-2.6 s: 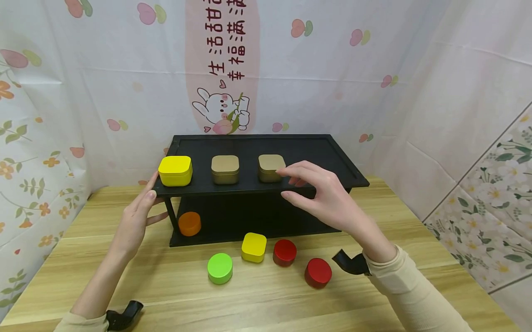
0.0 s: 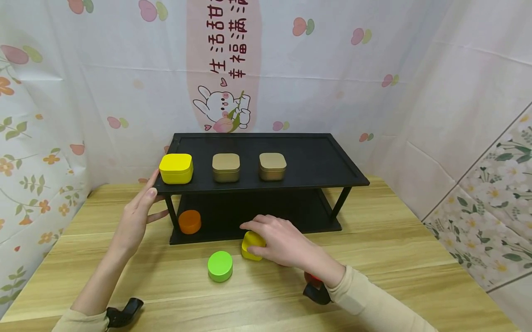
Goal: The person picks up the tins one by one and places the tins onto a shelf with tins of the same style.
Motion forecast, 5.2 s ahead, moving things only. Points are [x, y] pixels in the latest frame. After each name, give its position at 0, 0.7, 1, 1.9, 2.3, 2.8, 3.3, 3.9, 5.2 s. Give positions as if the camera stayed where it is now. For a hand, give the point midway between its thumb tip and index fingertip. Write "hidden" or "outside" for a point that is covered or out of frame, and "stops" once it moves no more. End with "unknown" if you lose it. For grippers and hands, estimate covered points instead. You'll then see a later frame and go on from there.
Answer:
yellow square tin: [254, 245] [254, 245] [254, 245] [253, 244] [252, 242] [255, 234] [263, 229] [276, 222] [323, 187]
right hand: [247, 240] [249, 245] [251, 246] [250, 244] [249, 241] [253, 234] [261, 229] [276, 222] [326, 188]

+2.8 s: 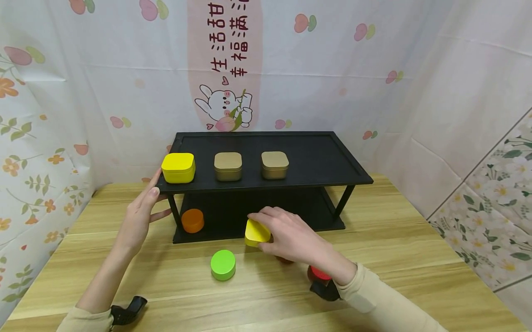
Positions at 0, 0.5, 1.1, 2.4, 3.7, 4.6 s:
yellow square tin: [258, 233] [265, 228] [278, 221] [326, 186] [323, 167] [318, 165]
right hand: [256, 233] [264, 227] [278, 221] [329, 187] [325, 164] [319, 161]

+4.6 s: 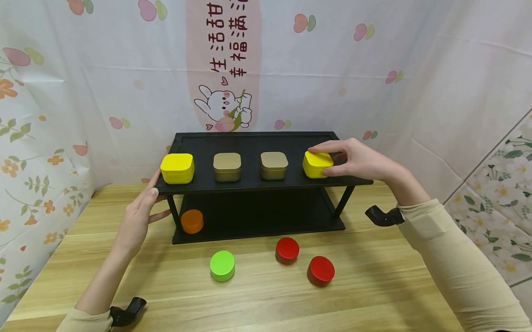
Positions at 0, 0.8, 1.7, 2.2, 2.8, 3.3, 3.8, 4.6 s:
right hand: [318, 162] [317, 162] [321, 159] [328, 159] [340, 167] [345, 174] [337, 190] [300, 211]

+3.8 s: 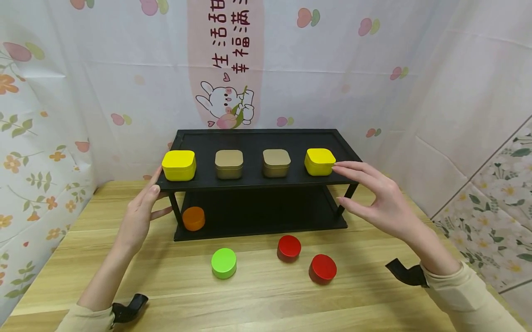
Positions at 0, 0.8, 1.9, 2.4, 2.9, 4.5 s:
right hand: [340, 188] [302, 209] [248, 241] [232, 251] [223, 257] [220, 264]

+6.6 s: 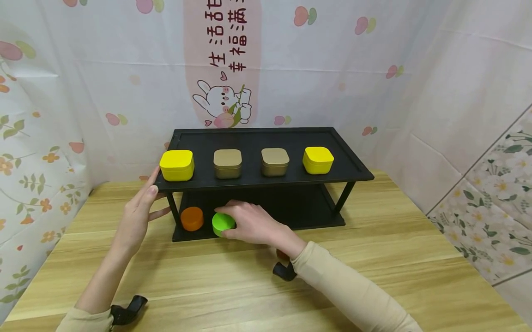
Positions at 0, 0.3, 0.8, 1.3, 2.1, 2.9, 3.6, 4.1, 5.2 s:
right hand: [220, 224] [222, 219] [223, 216] [225, 215] [225, 215] [225, 215] [228, 215] [236, 219] [255, 224]

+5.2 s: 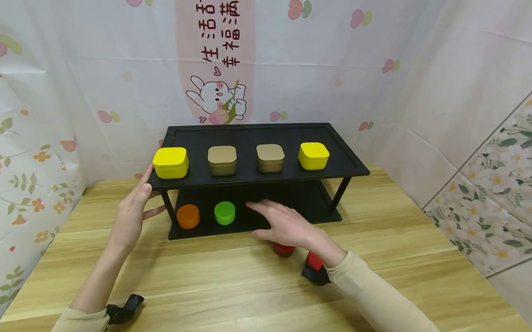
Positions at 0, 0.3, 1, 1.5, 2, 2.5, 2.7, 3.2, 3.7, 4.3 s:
red round tin: [283, 245] [283, 245] [283, 245] [283, 245] [283, 245] [283, 245] [283, 245] [284, 242] [283, 241] [280, 232]
right hand: [252, 220] [257, 222] [271, 233] [276, 238] [281, 241] [281, 243] [282, 244] [282, 246] [282, 245] [278, 235]

